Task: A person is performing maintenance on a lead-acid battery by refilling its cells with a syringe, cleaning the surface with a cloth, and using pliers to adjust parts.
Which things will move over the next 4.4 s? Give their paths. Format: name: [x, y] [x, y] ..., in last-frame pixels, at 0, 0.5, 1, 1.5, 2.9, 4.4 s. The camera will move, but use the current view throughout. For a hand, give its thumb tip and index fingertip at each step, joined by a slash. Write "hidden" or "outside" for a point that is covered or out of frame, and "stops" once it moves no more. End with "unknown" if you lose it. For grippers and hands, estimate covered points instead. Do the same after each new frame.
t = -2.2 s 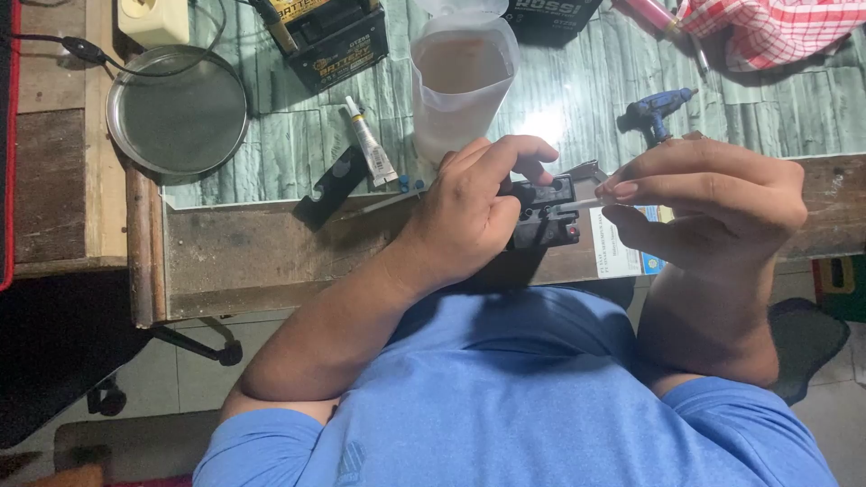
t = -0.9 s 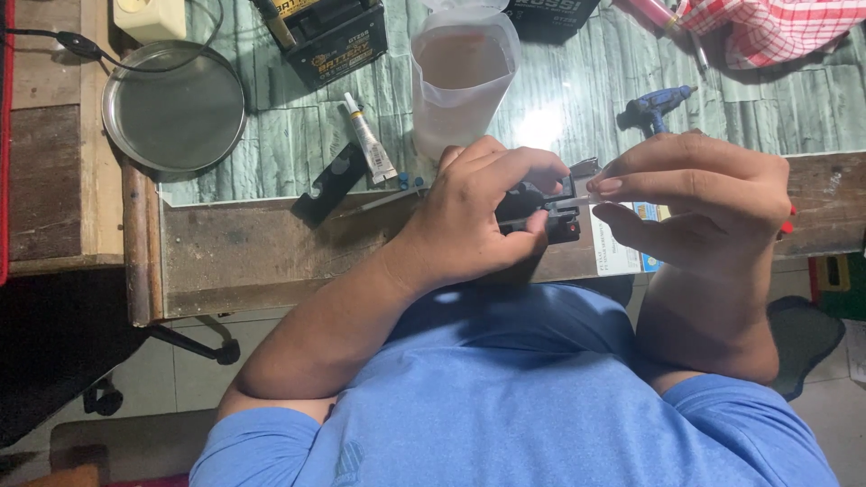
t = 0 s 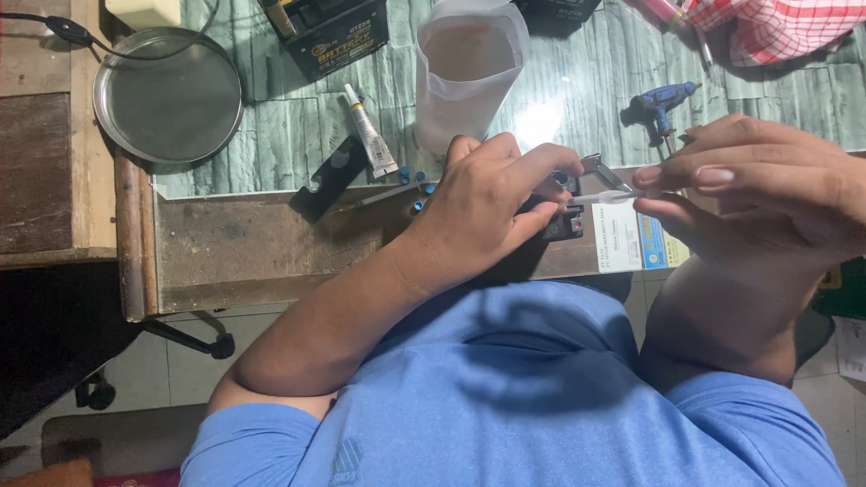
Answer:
thin clear plastic syringe: [599, 199] [613, 199] [627, 198] [630, 199] [623, 198] [585, 207]
left hand: [560, 205]/[573, 168] [560, 209]/[561, 184] [560, 209]/[556, 189] [560, 211]/[554, 190] [553, 217]/[558, 183] [566, 212]/[560, 192]
right hand: [635, 200]/[701, 170] [670, 203]/[766, 183] [714, 195]/[798, 189] [698, 195]/[772, 182] [722, 187]/[571, 164] [611, 187]/[579, 154]

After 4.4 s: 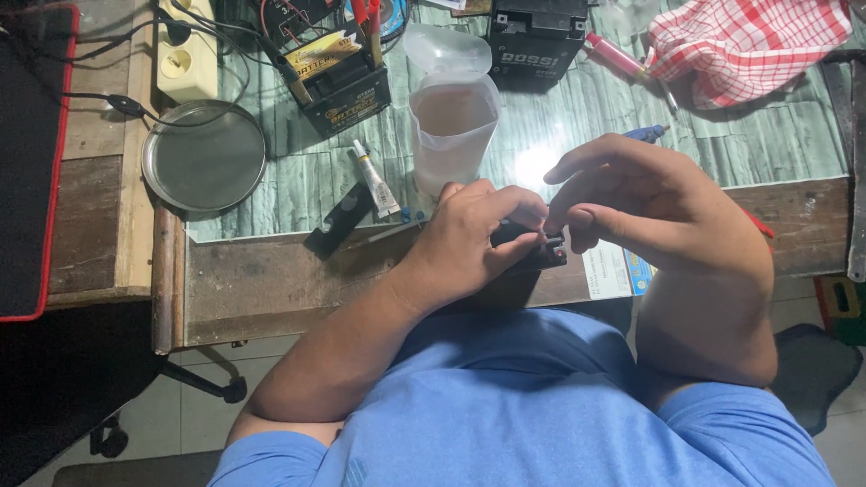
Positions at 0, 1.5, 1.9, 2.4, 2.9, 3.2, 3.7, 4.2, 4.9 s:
thin clear plastic syringe: [555, 233] [556, 221] [555, 218] [563, 220] [572, 210] stops
red and white checkered cloth: [747, 45] [747, 45] [747, 45] [747, 45] [747, 45] [720, 59] [810, 22] outside [603, 343]
left hand: [546, 239]/[540, 223] [463, 201]/[514, 225] [311, 160]/[428, 196] [280, 200]/[423, 142] [303, 221]/[446, 182] [330, 235]/[467, 196] [368, 257]/[476, 206] [516, 353]/[524, 280] outside/[592, 373]
right hand: [574, 215]/[547, 189] [568, 231]/[594, 196] [566, 224]/[591, 186] [564, 226]/[585, 184] [616, 251]/[588, 159] [721, 82]/[752, 27] outside [793, 247]/[822, 132] [491, 259]/[514, 263]

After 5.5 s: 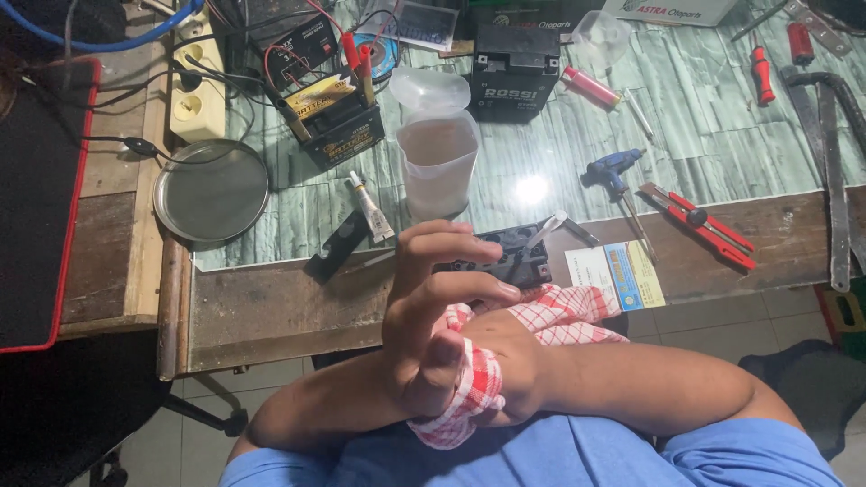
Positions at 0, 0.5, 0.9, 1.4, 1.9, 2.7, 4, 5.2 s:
red and white checkered cloth: [521, 345] [516, 374] [526, 340] [535, 338] [518, 355] [540, 392] hidden [668, 151]
left hand: [447, 339]/[507, 298] [454, 451]/[530, 341] [442, 433]/[491, 342] [506, 477]/[536, 448] [584, 443]/[564, 397] [541, 440]/[562, 310] [527, 396]/[545, 358] [498, 252]/[526, 216]
right hand: [465, 409]/[472, 383] [465, 408]/[447, 387] [455, 423]/[449, 393] [493, 439]/[481, 422] [476, 432]/[465, 414] [555, 396]/[565, 445] unknown

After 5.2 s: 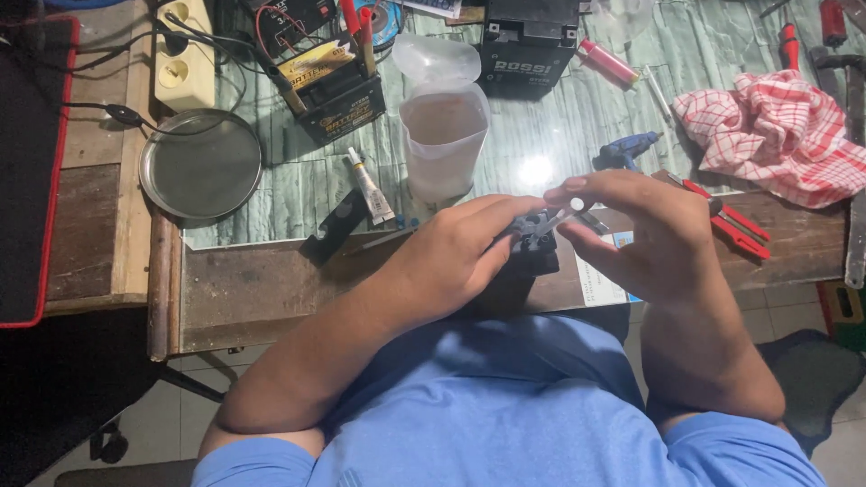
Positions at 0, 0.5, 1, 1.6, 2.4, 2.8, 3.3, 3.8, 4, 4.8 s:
thin clear plastic syringe: [556, 218] [551, 215] [539, 227] [542, 224] [547, 219] [554, 212] stops
left hand: [510, 239]/[542, 202] [508, 222]/[544, 208] [528, 235]/[545, 225] [535, 238]/[549, 227] [533, 239]/[546, 224] [536, 240]/[549, 226] [535, 240]/[547, 226] stops
right hand: [553, 224]/[572, 188] [543, 226]/[558, 206] [542, 227]/[556, 209] [547, 224]/[567, 207] [569, 204]/[610, 179] [584, 180]/[635, 169] [593, 169]/[644, 171] [593, 170]/[641, 172] [590, 169]/[640, 172] [582, 199]/[648, 134]

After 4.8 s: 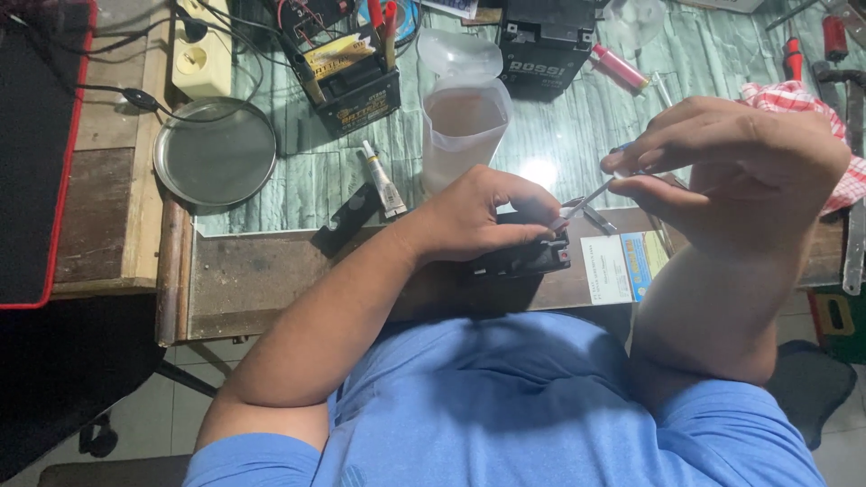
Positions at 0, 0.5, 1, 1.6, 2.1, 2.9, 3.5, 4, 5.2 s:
right hand: [604, 194]/[675, 130] [629, 178]/[616, 174] [623, 183]/[619, 178] [614, 177]/[621, 170] [618, 184]/[615, 169] [618, 189]/[620, 165] [622, 195]/[622, 164] [621, 192]/[619, 163] [620, 194]/[613, 160]

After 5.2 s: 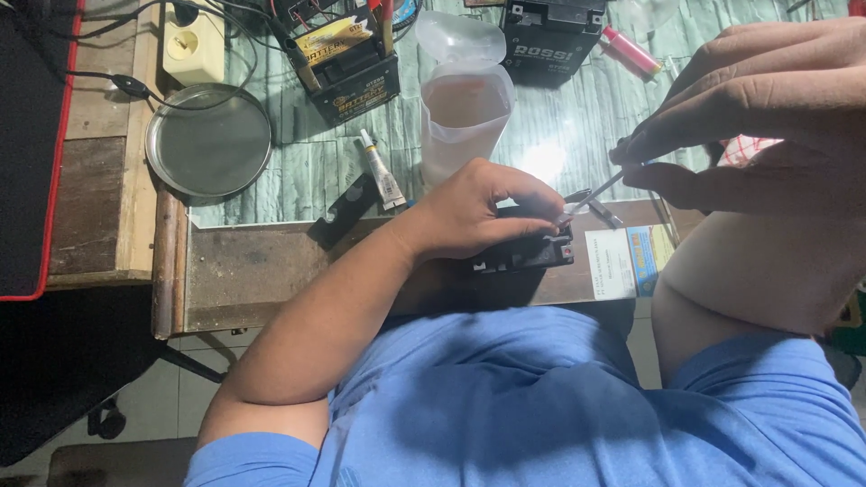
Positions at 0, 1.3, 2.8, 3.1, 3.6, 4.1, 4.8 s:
thin clear plastic syringe: [590, 196] [593, 192] [630, 181] [701, 134] [573, 35] [555, 35] [555, 46]
left hand: [552, 229]/[562, 219] [552, 230]/[560, 220] [543, 230]/[547, 207] [480, 185]/[442, 212] [384, 102]/[405, 89] [402, 103]/[424, 92] [405, 107]/[425, 92]
right hand: [627, 192]/[620, 155] [635, 163]/[615, 95] [722, 118]/[575, 167] outside/[695, 92] outside outside [599, 6]/[595, 24]

